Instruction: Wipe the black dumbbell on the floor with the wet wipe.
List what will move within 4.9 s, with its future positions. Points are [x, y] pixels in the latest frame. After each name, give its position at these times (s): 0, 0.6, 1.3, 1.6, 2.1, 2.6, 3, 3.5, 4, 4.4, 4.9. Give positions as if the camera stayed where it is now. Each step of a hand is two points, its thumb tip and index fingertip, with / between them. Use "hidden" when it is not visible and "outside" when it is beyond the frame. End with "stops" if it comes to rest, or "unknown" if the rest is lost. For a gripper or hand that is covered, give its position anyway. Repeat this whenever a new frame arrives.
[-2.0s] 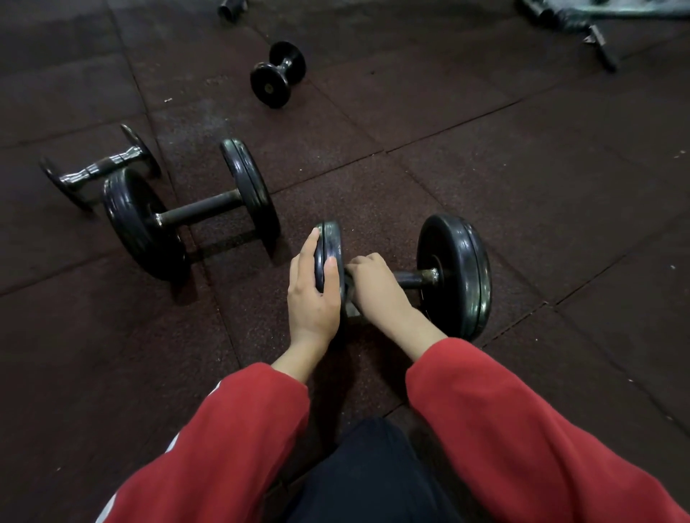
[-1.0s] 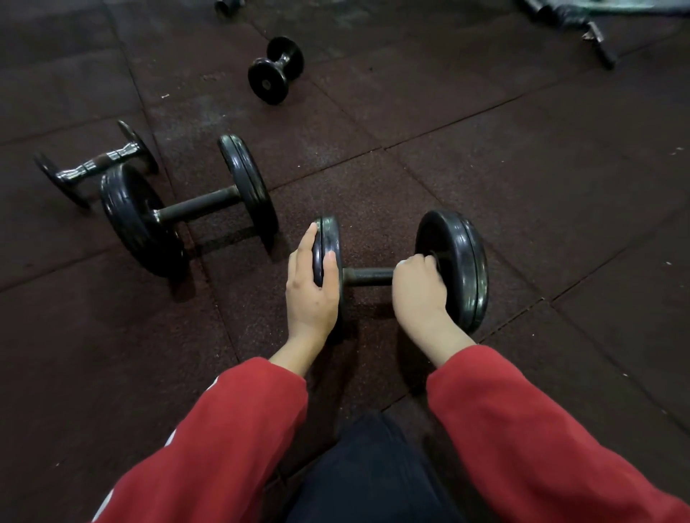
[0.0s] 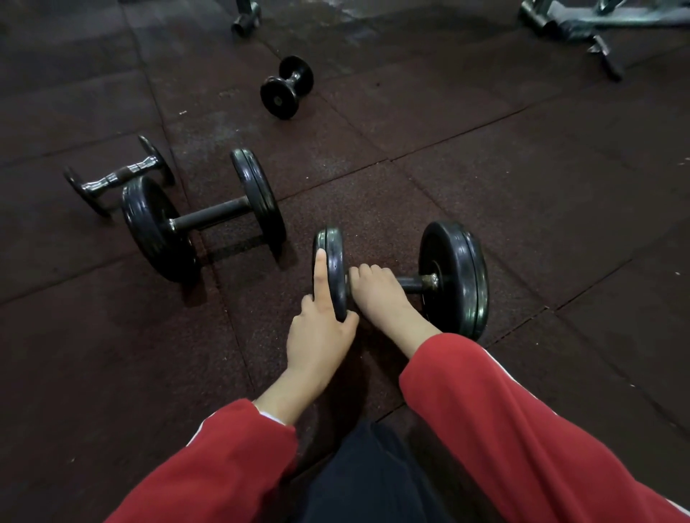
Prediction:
white wet wipe: hidden hidden [355, 295] [362, 289] [348, 281] [350, 279] [361, 279] [361, 281] [392, 275] [392, 278] [351, 284]
large black dumbbell: [392, 285] [395, 301] [396, 296] [391, 280] stops
left hand: [350, 307]/[314, 245] [355, 324]/[312, 258] [348, 268]/[318, 229] [319, 240]/[314, 225] [318, 237]/[313, 224] [318, 242]/[313, 226] stops
right hand: [356, 278]/[356, 272] [353, 294]/[354, 287] [363, 293]/[363, 265] [376, 284]/[370, 279] [361, 294]/[353, 282] [354, 267]/[350, 267] [367, 305]/[364, 295] [381, 293]/[381, 296] [411, 263]/[410, 261] [416, 280]/[417, 290] [358, 282]/[349, 271]

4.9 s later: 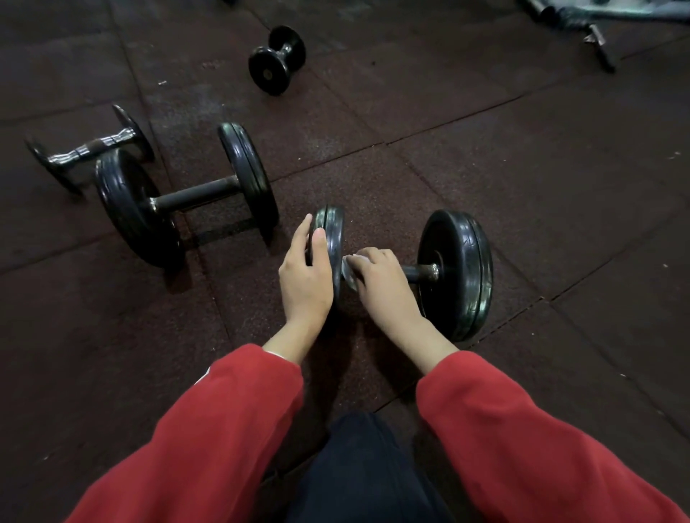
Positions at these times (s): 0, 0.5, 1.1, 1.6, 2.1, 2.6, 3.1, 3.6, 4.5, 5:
white wet wipe: [349, 272] [347, 267] [349, 269] [360, 267] [354, 272] [384, 274] [394, 272] [394, 267] [401, 273] [356, 271]
right hand: [356, 270]/[347, 257] [351, 266]/[346, 263] [354, 255]/[347, 252] [366, 300]/[353, 280] [361, 299]/[353, 283] [398, 299]/[389, 273] [414, 268]/[404, 263] [405, 255]/[407, 252] [416, 282]/[406, 304] [367, 291]/[358, 276]

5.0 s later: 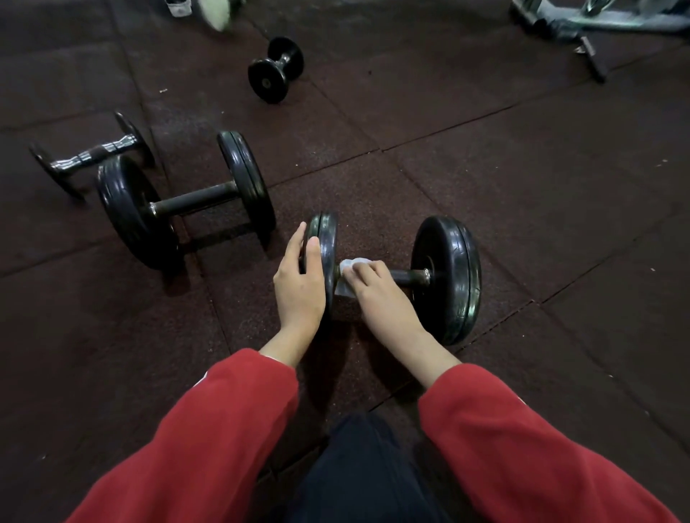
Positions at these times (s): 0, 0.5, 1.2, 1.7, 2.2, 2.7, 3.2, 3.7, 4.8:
white wet wipe: [349, 274] [341, 277] [373, 280] [377, 279] [389, 276] [392, 276] [395, 275] [394, 277] [381, 270]
right hand: [360, 294]/[352, 279] [349, 266]/[337, 253] [384, 305]/[374, 283] [392, 303]/[383, 276] [392, 318]/[402, 313] [400, 262]/[399, 256] [410, 294]/[407, 306] [409, 294]/[405, 297] [393, 289]/[395, 268]

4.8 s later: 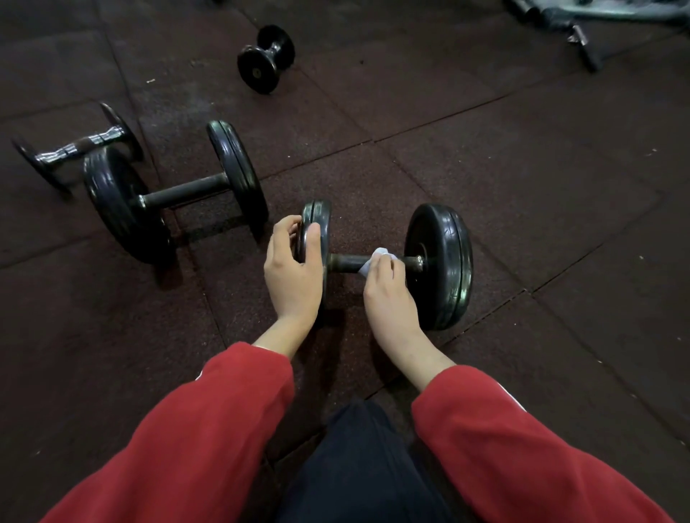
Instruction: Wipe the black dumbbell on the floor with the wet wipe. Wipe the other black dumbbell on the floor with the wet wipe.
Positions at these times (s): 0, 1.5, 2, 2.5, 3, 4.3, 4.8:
white wet wipe: [375, 260] [335, 238] [367, 230] [365, 238] hidden outside outside
large black dumbbell: [377, 263] [380, 237] stops
left hand: [313, 226]/[303, 221] [325, 216]/[301, 186] stops
right hand: [386, 278]/[389, 258] [343, 229]/[338, 222] [371, 255]/[370, 234] [380, 251]/[380, 262] [399, 232]/[403, 229] outside outside

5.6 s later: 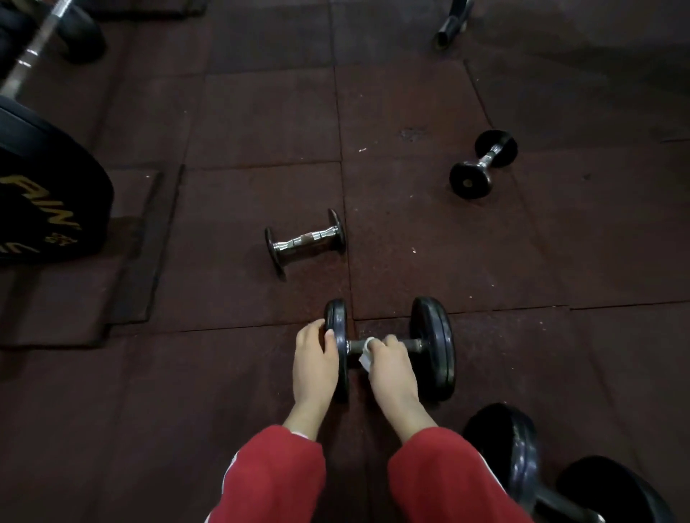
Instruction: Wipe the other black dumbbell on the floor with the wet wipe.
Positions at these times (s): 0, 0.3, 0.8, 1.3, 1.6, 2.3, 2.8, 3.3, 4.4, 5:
white wet wipe: [367, 355] [350, 342] [352, 334] [352, 332] [354, 338] [352, 333] [365, 350] [376, 337] [386, 337] hidden
left hand: [328, 330]/[324, 318] [338, 299]/[334, 293] [349, 309]/[330, 292] [343, 309]/[328, 293] stops
right hand: [373, 348]/[369, 344] [346, 348]/[352, 348] [358, 349]/[356, 337] [358, 351]/[350, 336] [358, 355]/[354, 346] [362, 352]/[355, 339] [372, 370]/[367, 355] [382, 343]/[378, 341] [392, 362]/[393, 365] [398, 332]/[400, 323]

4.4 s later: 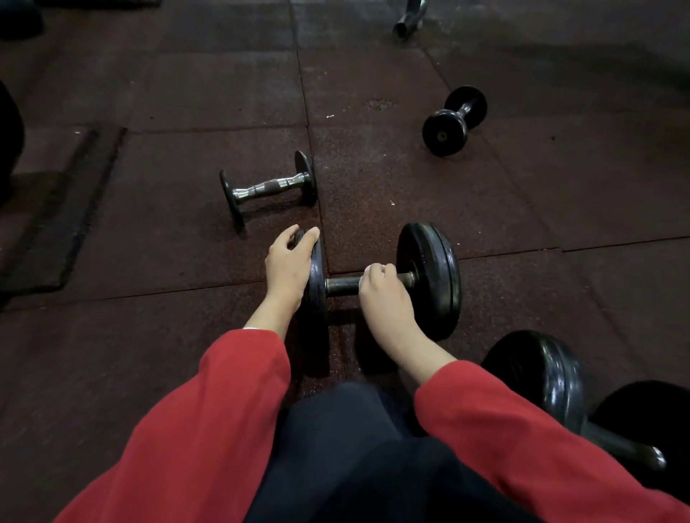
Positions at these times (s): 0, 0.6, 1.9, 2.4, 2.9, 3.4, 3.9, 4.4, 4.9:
white wet wipe: [372, 269] hidden hidden [329, 277] [328, 282] [341, 286] [362, 278] hidden hidden
right hand: [382, 295]/[382, 306] [386, 261]/[387, 258] [388, 274]/[394, 266] [343, 294]/[343, 308] [326, 274]/[325, 271] [350, 305]/[345, 291] [364, 294]/[363, 302] [391, 283]/[392, 294] [396, 272]/[396, 267]

